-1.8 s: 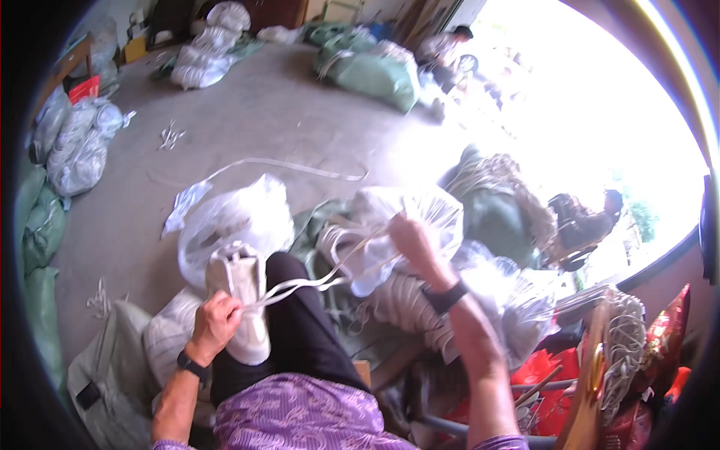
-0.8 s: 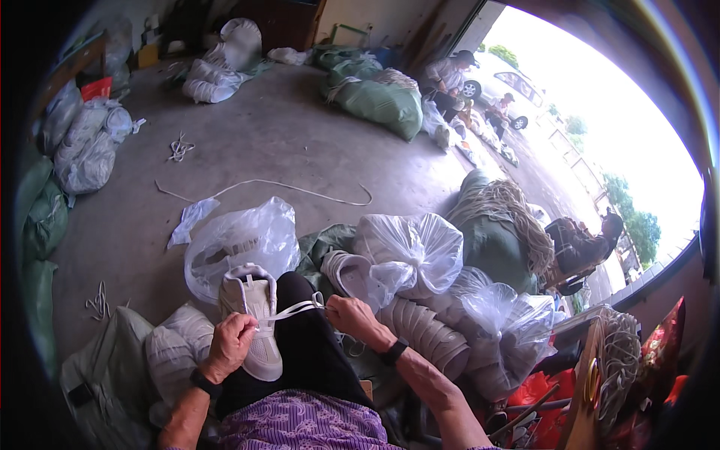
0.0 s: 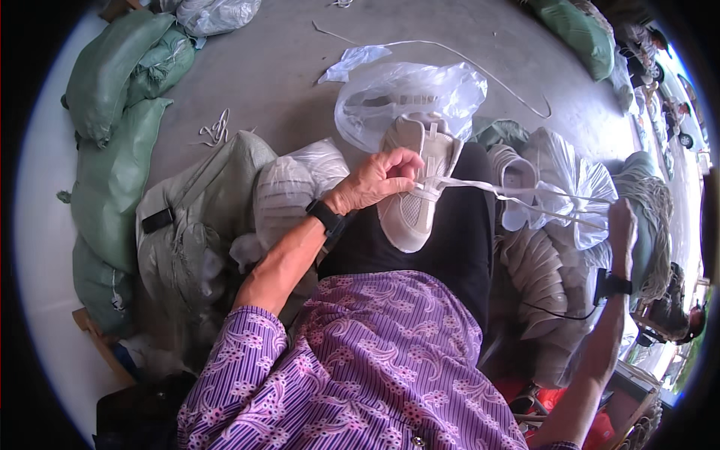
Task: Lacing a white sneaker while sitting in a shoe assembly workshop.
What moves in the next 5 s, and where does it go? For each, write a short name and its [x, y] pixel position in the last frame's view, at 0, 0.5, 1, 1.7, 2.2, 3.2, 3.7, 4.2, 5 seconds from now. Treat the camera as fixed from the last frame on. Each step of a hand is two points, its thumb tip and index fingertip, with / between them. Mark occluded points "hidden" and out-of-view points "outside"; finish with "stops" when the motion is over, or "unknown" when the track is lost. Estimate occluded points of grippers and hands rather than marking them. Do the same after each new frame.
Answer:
white sneaker: [416, 184] [414, 187] [410, 205] [410, 205] [410, 205] [410, 205] [410, 205] [410, 205] [416, 183]
white shoelace: [489, 188] [487, 188] [612, 144] hidden hidden hidden hidden [468, 155] [316, 147]
left hand: [414, 185]/[420, 168] [408, 184]/[417, 172] [561, 155]/[551, 166] unknown
right hand: [613, 205]/[616, 206] [662, 213]/[668, 212] unknown

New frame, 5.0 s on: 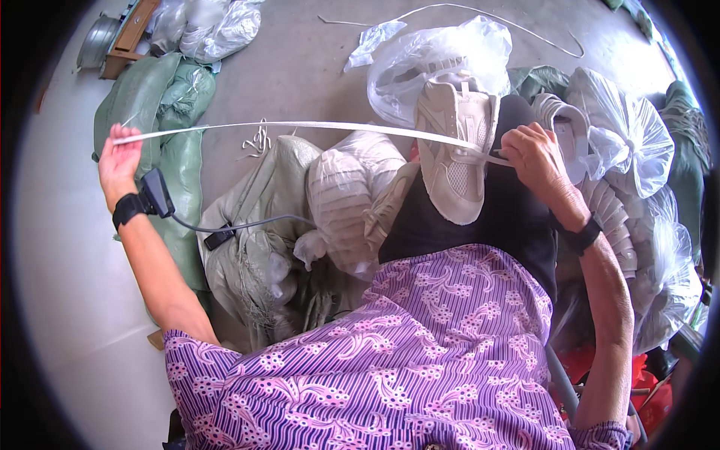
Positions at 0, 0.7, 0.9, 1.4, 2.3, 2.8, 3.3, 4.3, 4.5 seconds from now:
white sneaker: [456, 150] [459, 143] [473, 136] [477, 140] [435, 143] [434, 148] [437, 145] [463, 149] [462, 149]
white shoelace: [360, 128] [383, 161] [423, 151] [445, 149] [462, 144] [460, 151] [470, 148] [450, 141] [447, 140]
left hand: [110, 138]/[117, 124] [238, 118]/[251, 118] [361, 107]/[371, 121] [437, 153]/[439, 163] [440, 117]/[437, 132] [445, 143]/[440, 145] [456, 140]/[450, 141] [435, 145]/[436, 149] [437, 144]/[437, 148]
right hand: [510, 147]/[512, 148] [480, 161]/[481, 156] [484, 144]/[484, 131] [452, 150]/[448, 141] [501, 149]/[494, 143] [489, 158]/[478, 150] [491, 156]/[480, 147] [453, 150]/[446, 144] [455, 147]/[450, 141]

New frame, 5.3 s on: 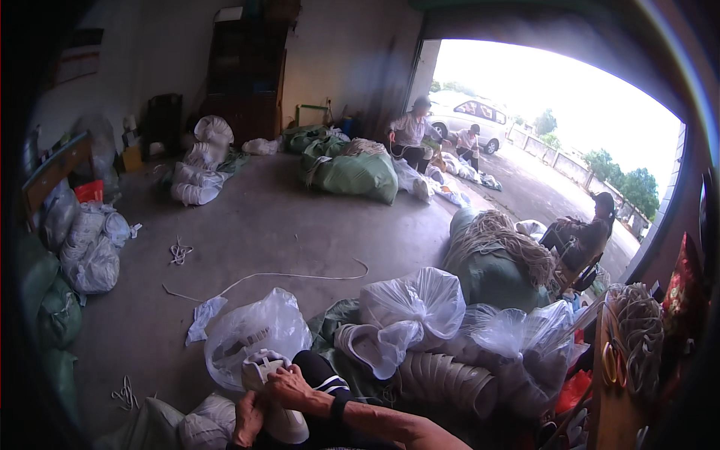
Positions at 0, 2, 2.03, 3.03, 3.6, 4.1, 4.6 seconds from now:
white shoelace: [270, 391] [260, 390] [259, 391] [278, 394] [305, 391] [302, 396] [281, 395]
left hand: [265, 397]/[264, 398] [189, 370]/[197, 361] [189, 371]/[197, 361] [255, 388]/[253, 384] [269, 392]/[274, 398] [276, 398]/[274, 392] [278, 403]/[271, 397]
right hand: [277, 395]/[273, 391] [297, 381]/[294, 378] [296, 382]/[295, 380] [292, 389]/[289, 384] [341, 355]/[342, 350] [306, 386]/[308, 383] [293, 399]/[296, 395]

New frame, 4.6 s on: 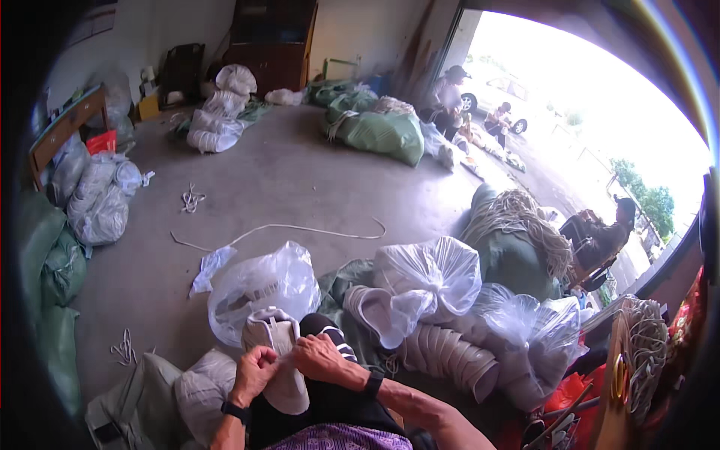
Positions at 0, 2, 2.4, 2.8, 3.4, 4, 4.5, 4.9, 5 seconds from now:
white shoelace: [285, 358] [295, 351] [301, 351] [300, 349] [312, 350] [307, 354] [317, 344] [345, 344] [344, 343]
left hand: [281, 366]/[274, 359] [297, 350]/[296, 349] [300, 351]/[296, 352] [293, 344]/[293, 344] [298, 350]/[297, 347] [302, 359]/[300, 356] [312, 356]/[312, 357] [305, 356]/[302, 354] [300, 350]/[296, 347]
right hand: [297, 362]/[300, 359] [302, 352]/[299, 347] [305, 354]/[301, 344] [306, 353]/[303, 348] [303, 323]/[298, 323] [308, 315]/[305, 317] [402, 273]/[404, 277] unknown

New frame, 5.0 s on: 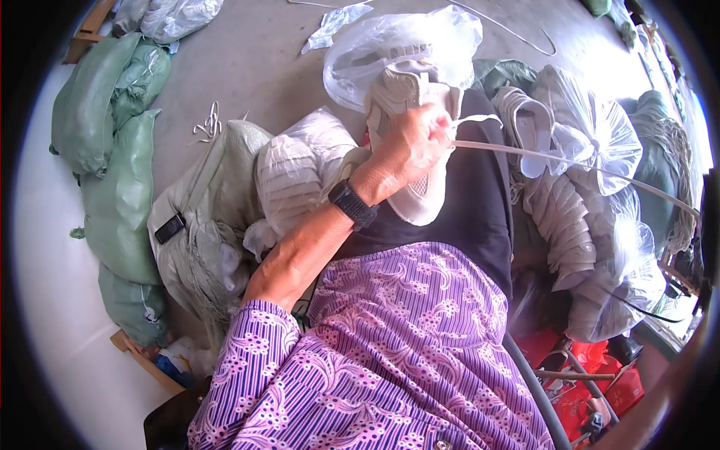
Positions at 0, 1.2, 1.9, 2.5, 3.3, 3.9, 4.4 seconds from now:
white sneaker: [414, 146] [417, 173] [412, 165] [412, 155] stops
white shoelace: [512, 151] [423, 172] [482, 171] [445, 166] [417, 153] [344, 160] [364, 162]
left hand: [450, 133]/[444, 127] [450, 123]/[439, 94] [456, 178]/[456, 161] [246, 94]/[260, 80] [128, 166]/[132, 154] [113, 197]/[116, 197] [223, 121]/[236, 117]

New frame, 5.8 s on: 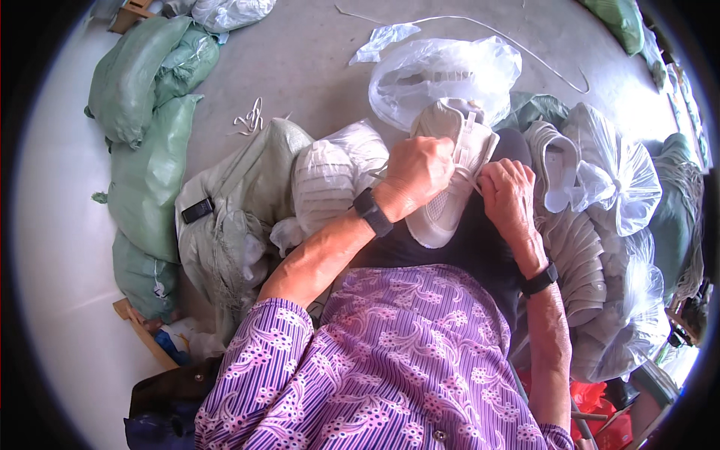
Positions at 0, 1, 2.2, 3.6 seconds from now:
white shoelace: [465, 175] [430, 173] [461, 166] [472, 177]
left hand: [450, 154]/[440, 159] [426, 163]/[424, 170] [330, 99]/[347, 91] [460, 168]/[457, 168]
right hand: [486, 177]/[489, 178] [441, 168]/[440, 160] [557, 173]/[558, 167] [499, 188]/[503, 186]

